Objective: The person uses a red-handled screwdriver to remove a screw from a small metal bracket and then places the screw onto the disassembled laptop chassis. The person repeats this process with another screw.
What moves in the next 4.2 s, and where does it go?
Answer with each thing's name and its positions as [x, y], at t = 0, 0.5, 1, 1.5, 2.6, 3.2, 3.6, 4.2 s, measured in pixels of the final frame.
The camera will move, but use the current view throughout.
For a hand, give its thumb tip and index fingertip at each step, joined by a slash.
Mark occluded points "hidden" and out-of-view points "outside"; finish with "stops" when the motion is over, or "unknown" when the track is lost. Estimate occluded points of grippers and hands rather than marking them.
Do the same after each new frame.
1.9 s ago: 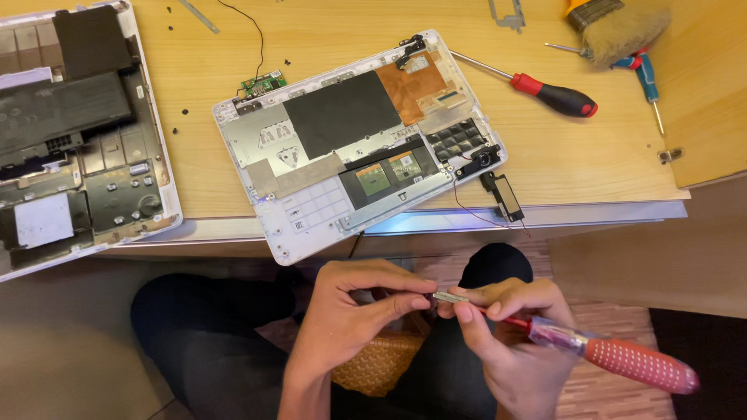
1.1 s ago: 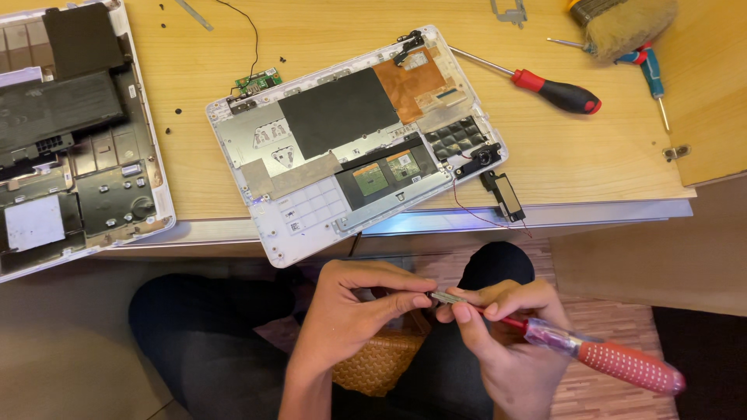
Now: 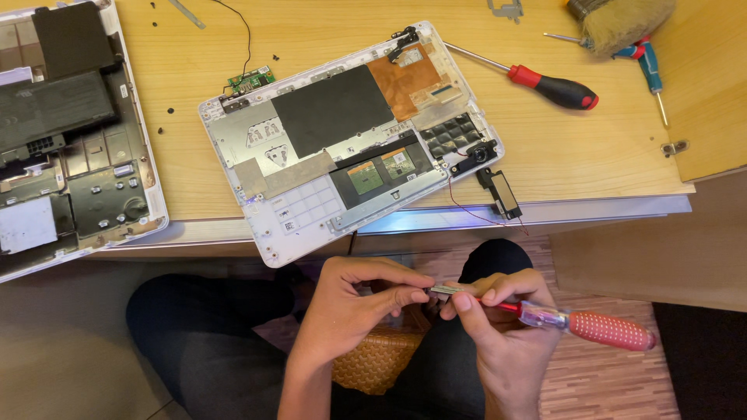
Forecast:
red dotted-handle screwdriver: [553, 318] [565, 334] [571, 343] [570, 360] [566, 357] [523, 373] [540, 380] [520, 391]
small silver metal bracket: [446, 289] [452, 298] [456, 303] [448, 316] [471, 326] [443, 321] [473, 311] [444, 338]
tiny black screw: [426, 291] [435, 298] [437, 302] hidden hidden hidden hidden hidden
left hand: [427, 294]/[432, 281] [435, 300]/[441, 288] [437, 311]/[443, 293] [441, 326]/[448, 299] [458, 328]/[456, 327] [423, 312]/[419, 313] [437, 278]/[432, 280] [434, 340]/[430, 328]
right hand: [457, 295]/[494, 302] [462, 302]/[498, 312] [470, 308]/[505, 318] [457, 324]/[494, 332] [481, 328]/[510, 339] [450, 332]/[479, 343] [489, 318]/[514, 358] [432, 355]/[473, 365]

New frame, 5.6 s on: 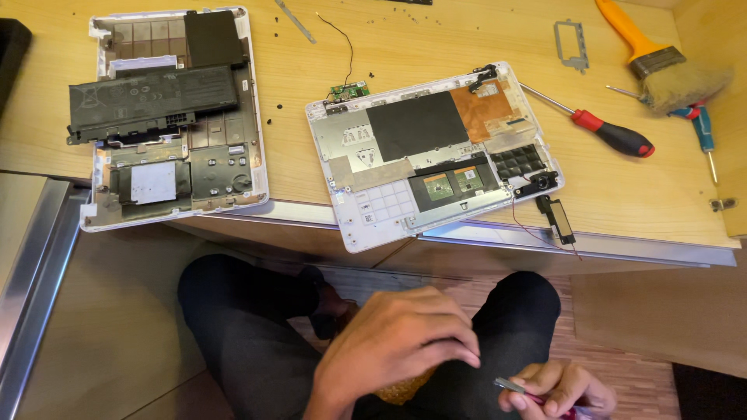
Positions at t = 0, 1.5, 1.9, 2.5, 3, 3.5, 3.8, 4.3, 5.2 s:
red dotted-handle screwdriver: [563, 411] [537, 365] [522, 378] [508, 364] [509, 355] [499, 346] [502, 344] [505, 345] [572, 312]
small silver metal bracket: [510, 385] [479, 315] [502, 318] [451, 290] [450, 283] [437, 289] [431, 282] [433, 273] [507, 253]
left hand: [479, 356]/[473, 359] [477, 307]/[471, 305] [499, 317]/[496, 302] [451, 294]/[442, 262] [449, 285]/[440, 245] [444, 291]/[431, 241] [434, 286]/[434, 282] [436, 278]/[439, 277] [410, 192]/[410, 180]
right hand: [518, 409]/[545, 408] [552, 366]/[526, 350] [531, 386]/[525, 372] [505, 367]/[499, 352] [507, 356]/[497, 344] [489, 338]/[485, 338] [483, 335]/[481, 329] [486, 336]/[486, 329] [566, 293]/[556, 292]

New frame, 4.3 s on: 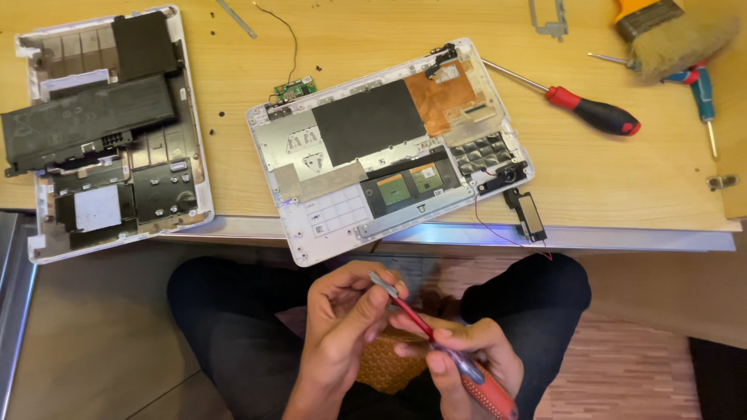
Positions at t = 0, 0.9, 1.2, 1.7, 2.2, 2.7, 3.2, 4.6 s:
red dotted-handle screwdriver: [458, 360] [542, 315] [489, 338] [543, 345] [566, 371] [571, 384] [558, 369] [538, 371]
small silver metal bracket: [384, 285] [475, 252] [430, 291] [467, 292] [459, 305] [464, 314] [463, 314] [458, 312]
tiny black screw: hidden hidden hidden hidden [428, 281] [436, 302] [432, 306] [425, 302]
left hand: [384, 292]/[393, 287] [362, 195]/[362, 182] [371, 191]/[373, 190] [390, 284]/[388, 283] [423, 276]/[432, 283] [431, 302]/[438, 304] [426, 305]/[435, 308] [422, 297]/[427, 304]
right hand: [437, 352]/[440, 343] [535, 295]/[527, 293] [475, 319]/[465, 321] [549, 338]/[530, 325] [555, 355]/[540, 345] [558, 365]/[545, 360] [554, 358]/[539, 350] [535, 360]/[531, 357]

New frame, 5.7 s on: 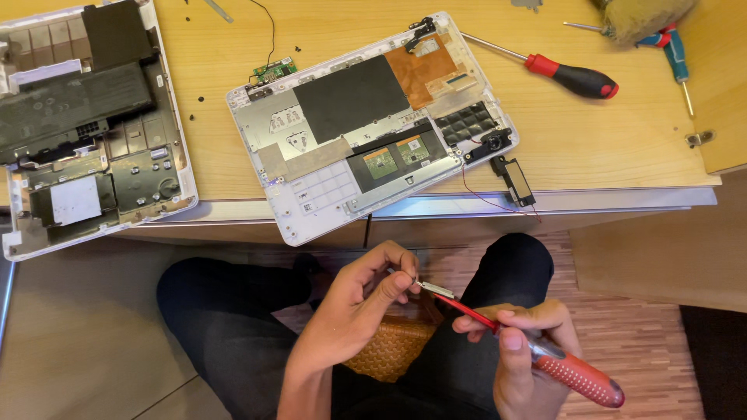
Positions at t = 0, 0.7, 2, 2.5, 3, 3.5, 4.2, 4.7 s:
red dotted-handle screwdriver: [528, 343] [534, 335] [531, 356] [505, 353] [535, 354] [537, 331] [517, 347] [556, 330]
small silver metal bracket: [437, 289] [449, 293] hidden [419, 314] [446, 310] [434, 285] [411, 290] [451, 287]
tiny black screw: [414, 280] [426, 288] hidden hidden hidden hidden [398, 281] [397, 287]
left hand: [409, 272]/[413, 284] [423, 279]/[425, 285] [450, 303]/[445, 295] [412, 309]/[410, 311] [346, 293]/[343, 290] [384, 279]/[386, 273] [395, 285]/[403, 278] [398, 286]/[396, 285]
right hand: [509, 328]/[508, 325] [526, 317]/[515, 319] [442, 351]/[459, 304] [416, 322]/[420, 313] [452, 322]/[456, 314] [441, 297]/[446, 290] [414, 311]/[422, 298] [468, 306]/[471, 289]

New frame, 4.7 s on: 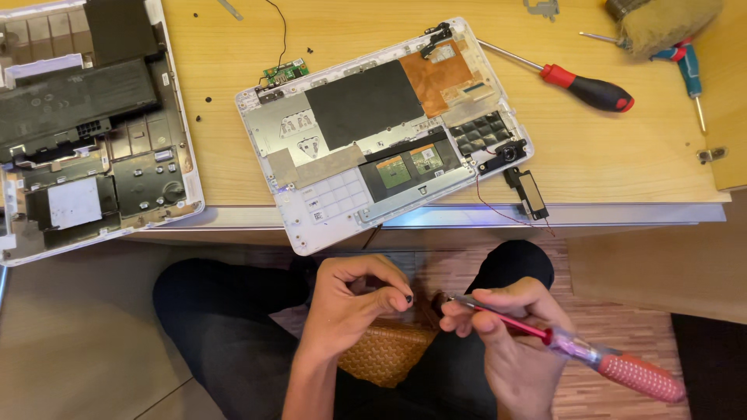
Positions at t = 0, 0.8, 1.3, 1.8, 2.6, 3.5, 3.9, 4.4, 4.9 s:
red dotted-handle screwdriver: [572, 346] [540, 361] [573, 317] [549, 325] [530, 333] [520, 347] [502, 350] [502, 327] [480, 215]
small silver metal bracket: [462, 299] [434, 312] [481, 314] [466, 310] [441, 309] [436, 297] [431, 297] [430, 286] [406, 184]
tiny black screw: [409, 299] [410, 297] [420, 289] hidden hidden hidden hidden hidden hidden
left hand: [411, 298]/[406, 296] [411, 296]/[406, 293] [421, 296]/[419, 287] [370, 189]/[376, 162] [432, 305]/[428, 303] [441, 303]/[433, 275] [427, 294]/[431, 296] [428, 287]/[443, 285] [384, 265]/[402, 265]
right hand: [482, 320]/[482, 301] [435, 330]/[445, 318] [497, 295]/[494, 309] [478, 299]/[484, 313] [548, 345]/[542, 322] [529, 341]/[482, 330] [504, 366]/[510, 349] [502, 338]/[512, 320] [467, 210]/[484, 206]

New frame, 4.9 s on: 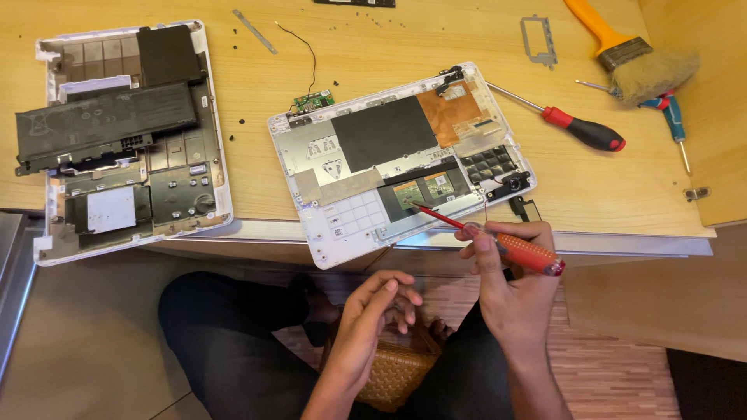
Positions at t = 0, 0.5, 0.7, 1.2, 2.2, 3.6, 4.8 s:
red dotted-handle screwdriver: [490, 238] [478, 229] [497, 260] [527, 354] [530, 354] [535, 377] [526, 379]
small silver metal bracket: [423, 207] [413, 212] [422, 233] [439, 323] [434, 319] [443, 345] [418, 332]
left hand: [395, 283]/[412, 284] [399, 283]/[416, 290] [397, 292]/[414, 292] [436, 323]/[432, 316] [425, 320]/[427, 313] [412, 322]/[415, 337] [412, 341]/[388, 322]
right hand: [479, 233]/[494, 230] [485, 219]/[482, 229] [498, 259]/[505, 253] [522, 361]/[531, 349] [532, 358]/[539, 346] [535, 386]/[536, 368] [521, 379]/[522, 366]

